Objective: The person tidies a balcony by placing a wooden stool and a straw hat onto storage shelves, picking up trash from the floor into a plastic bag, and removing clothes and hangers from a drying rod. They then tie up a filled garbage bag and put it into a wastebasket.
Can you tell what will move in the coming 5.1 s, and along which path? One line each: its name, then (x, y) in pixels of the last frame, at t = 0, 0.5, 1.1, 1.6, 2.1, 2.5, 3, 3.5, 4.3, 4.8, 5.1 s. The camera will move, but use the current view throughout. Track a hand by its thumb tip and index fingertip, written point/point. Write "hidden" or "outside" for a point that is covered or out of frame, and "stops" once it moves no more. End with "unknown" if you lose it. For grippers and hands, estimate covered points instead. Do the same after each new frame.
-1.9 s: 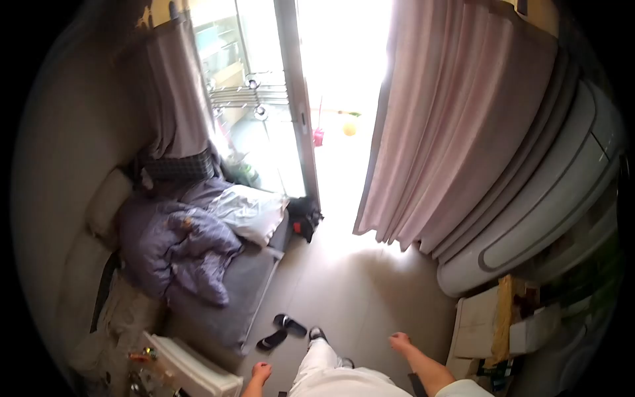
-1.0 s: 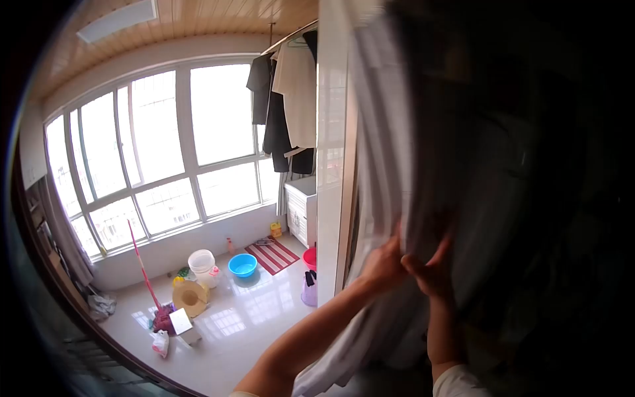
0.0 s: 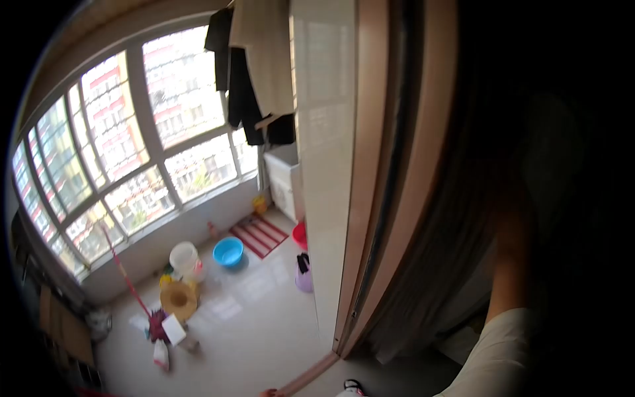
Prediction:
mauve curtain: (465, 241) (466, 280) (422, 325) hidden hidden hidden hidden hidden hidden hidden hidden
blue plastic basin: (228, 252) (228, 252) (228, 252) (228, 252) (228, 252) (228, 252) (228, 250) (238, 225) (187, 205) (209, 169) (243, 135)
pink plastic basin: (301, 235) (301, 235) (301, 235) (301, 235) (301, 235) (301, 235) (301, 235) (280, 227) (223, 201) (264, 142) (287, 129)

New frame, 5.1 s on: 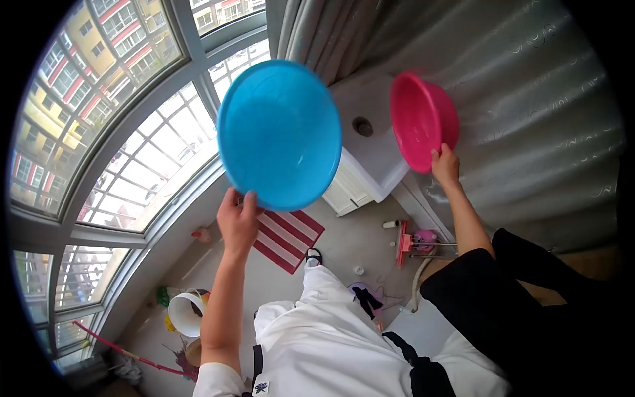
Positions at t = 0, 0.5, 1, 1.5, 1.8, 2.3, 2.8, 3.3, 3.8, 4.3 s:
blue plastic basin: (279, 135) (366, 66) (282, 178) hidden hidden hidden hidden (194, 321) (185, 320) (187, 318)
pink plastic basin: (423, 121) (446, 109) (355, 155) (199, 307) (181, 327) (186, 316) (189, 312) (180, 298) (169, 300) (174, 296)
left hand: (251, 193)/(251, 194) (349, 105)/(345, 102) (292, 210)/(292, 213) (201, 353)/(202, 352) (191, 367)/(191, 363) (195, 340)/(198, 340) (199, 336)/(199, 332) (194, 324)/(195, 322) (188, 318)/(194, 321) (189, 320)/(192, 320)
right hand: (434, 151)/(439, 151) (461, 149)/(465, 147) (404, 205)/(402, 203) (225, 316)/(230, 312) (194, 327)/(197, 324) (186, 311)/(186, 308) (182, 305)/(185, 303) (171, 296)/(175, 296) (154, 299)/(161, 303) (164, 295)/(171, 297)

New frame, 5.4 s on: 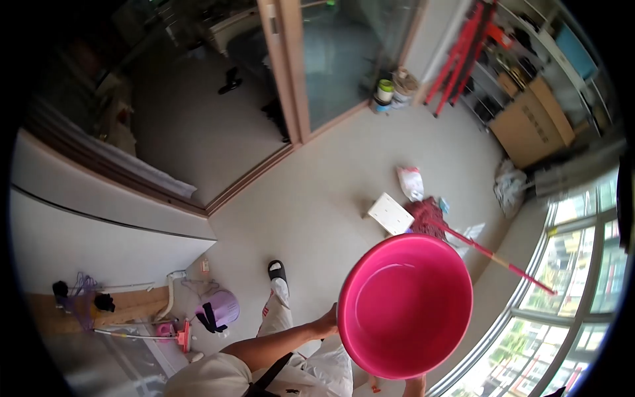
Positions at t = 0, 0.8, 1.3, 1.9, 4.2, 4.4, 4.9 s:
pink plastic basin: (406, 306) (209, 114) (230, 99) (241, 107) stops
small wooden stool: (389, 214) (389, 214) hidden hidden (388, 219) (391, 217) (399, 170)
right hand: (418, 350)/(418, 334) (244, 110)/(240, 116) (253, 96)/(251, 105) (262, 113)/(262, 117) (346, 259)/(348, 266) (354, 256)/(354, 264) (434, 150)/(445, 136)

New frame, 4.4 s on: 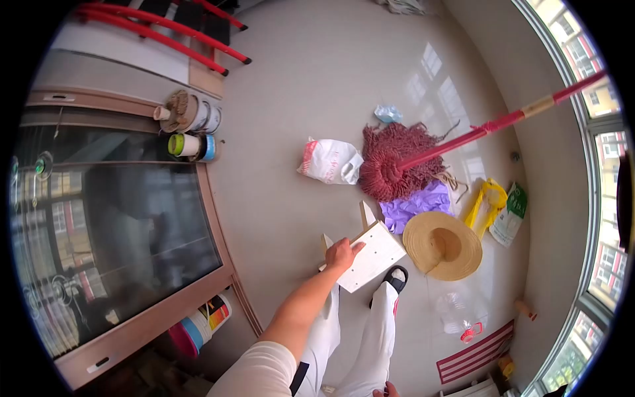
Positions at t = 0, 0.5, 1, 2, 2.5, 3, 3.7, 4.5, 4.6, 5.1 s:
left hand: (362, 243)/(348, 246) (200, 386)/(224, 387) outside unknown
right hand: (375, 394)/(388, 384) outside outside/(377, 396) unknown

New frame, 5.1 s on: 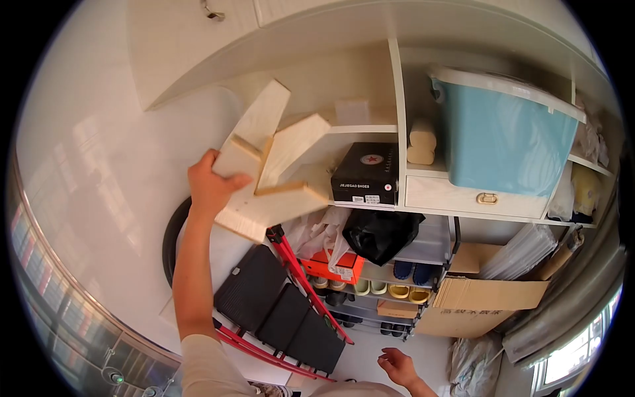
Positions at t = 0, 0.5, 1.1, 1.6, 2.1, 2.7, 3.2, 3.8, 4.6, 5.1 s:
small wooden stool: (266, 169) (270, 192) (259, 203) (243, 242) (253, 249) (329, 200) (309, 175) (305, 168) (369, 187) hidden
black shoe box with red star: (366, 174) (366, 174) (366, 174) (322, 172) (366, 284) (419, 245) (418, 239) (417, 236) (426, 231) (426, 231)
left hand: (248, 177)/(226, 163) (271, 223)/(248, 200) (233, 238)/(202, 219) (196, 283)/(167, 274) (177, 286)/(164, 276) (324, 235)/(305, 210) (320, 188)/(309, 167) (304, 165)/(295, 147) (413, 364)/(420, 354) (411, 382)/(410, 379)
right hand: (380, 361)/(384, 352) (381, 356)/(385, 347) (376, 206)/(368, 185) (339, 195)/(319, 182) (410, 315)/(400, 321) (428, 280)/(416, 272) (426, 270)/(415, 262) (426, 257)/(413, 245) outside outside

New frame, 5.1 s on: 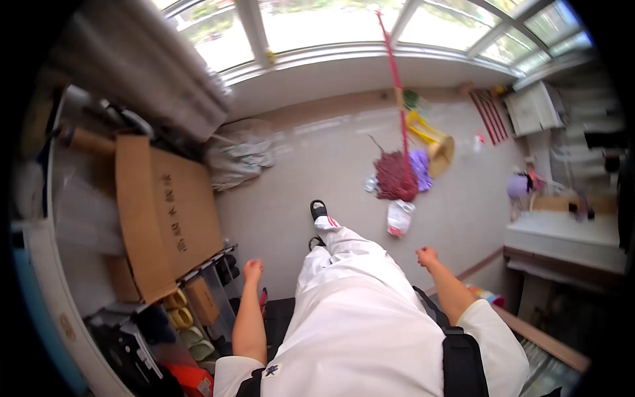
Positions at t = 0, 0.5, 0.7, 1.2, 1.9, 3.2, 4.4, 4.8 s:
straw hat: (440, 156) (440, 156) (440, 156) (440, 156) (440, 156) (440, 156) (474, 136) (485, 163)
left hand: (259, 261)/(258, 262) (318, 247)/(314, 249) (368, 219)/(361, 221) (380, 218)/(373, 218) (375, 204)/(370, 205) (408, 159)/(403, 159) (491, 145)/(491, 143) (501, 180)/(502, 175)
right hand: (417, 252)/(419, 253) (437, 272)/(436, 271) (465, 277)/(463, 277) (450, 283)/(448, 284) (446, 289)/(444, 291) (470, 240)/(467, 241) (500, 193)/(498, 195) (516, 165)/(510, 160)

